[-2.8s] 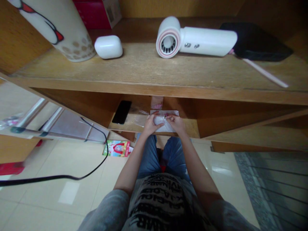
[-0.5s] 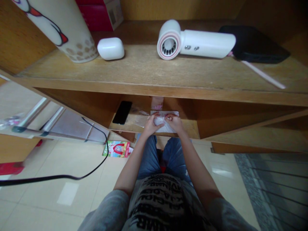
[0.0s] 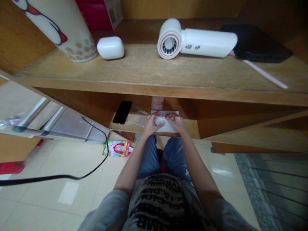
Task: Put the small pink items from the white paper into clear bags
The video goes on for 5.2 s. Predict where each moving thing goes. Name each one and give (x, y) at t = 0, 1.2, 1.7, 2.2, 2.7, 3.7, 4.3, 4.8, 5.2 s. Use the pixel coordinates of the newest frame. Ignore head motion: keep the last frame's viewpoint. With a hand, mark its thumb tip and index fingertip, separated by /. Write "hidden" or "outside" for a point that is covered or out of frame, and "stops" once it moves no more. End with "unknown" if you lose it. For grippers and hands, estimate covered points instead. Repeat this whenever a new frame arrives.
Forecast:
small clear plastic bag: (160, 119) (160, 119) (160, 120) (160, 120) (160, 120) (165, 122) (165, 125) stops
left hand: (164, 125)/(160, 114) (164, 125)/(160, 115) (164, 125)/(159, 113) (163, 125)/(159, 113) (164, 124)/(159, 113) (161, 116)/(161, 120) stops

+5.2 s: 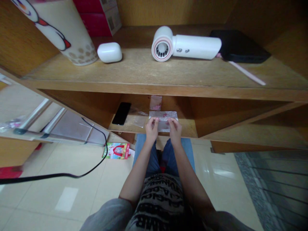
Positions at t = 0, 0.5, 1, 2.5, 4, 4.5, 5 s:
small clear plastic bag: (163, 124) (162, 126) (162, 126) (163, 128) (162, 115) (159, 109) (156, 103)
left hand: (158, 118)/(159, 122) (158, 119)/(159, 121) (158, 120)/(159, 123) (161, 121)/(163, 123) (148, 117)/(146, 116) (145, 118)/(146, 119) (144, 117)/(145, 118)
right hand: (170, 119)/(167, 121) (166, 119)/(165, 126) (165, 121)/(162, 123) (169, 122)/(165, 124) (164, 116)/(165, 116) unknown

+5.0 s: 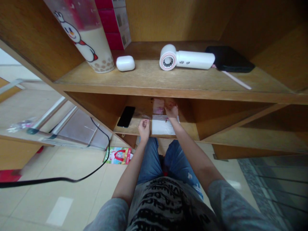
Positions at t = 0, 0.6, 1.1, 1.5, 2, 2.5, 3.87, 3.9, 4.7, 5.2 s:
small clear plastic bag: (137, 124) (141, 122) (144, 120) (148, 119) (161, 120) stops
left hand: (148, 120)/(149, 121) (151, 122)/(142, 116) (152, 124)/(148, 113) (152, 123)/(149, 113) (165, 126)/(163, 116) (165, 127)/(162, 118) stops
right hand: (167, 107)/(166, 106) (184, 119)/(184, 118) (184, 119)/(183, 118) (184, 119)/(183, 118) (184, 119)/(183, 118) (172, 120)/(170, 119) (166, 121)/(165, 121) stops

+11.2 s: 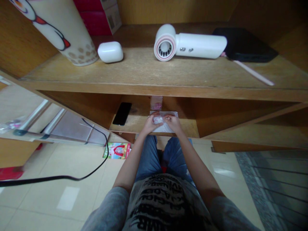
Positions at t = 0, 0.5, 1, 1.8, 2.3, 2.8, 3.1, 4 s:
small clear plastic bag: (158, 119) (159, 120) (159, 120) (158, 120) (156, 119) (165, 120) (165, 122) (164, 126)
left hand: (163, 124)/(160, 115) (163, 124)/(160, 115) (163, 124)/(160, 115) (163, 124)/(159, 115) (157, 119)/(153, 112) (145, 112)/(146, 110) (161, 114)/(161, 116) (158, 117)/(160, 120)
right hand: (164, 118)/(163, 119) (165, 118)/(166, 116) (165, 119)/(165, 118) (163, 119)/(162, 117) (161, 119)/(160, 120) (168, 116)/(166, 117) (170, 117)/(169, 114) (170, 118)/(167, 118)

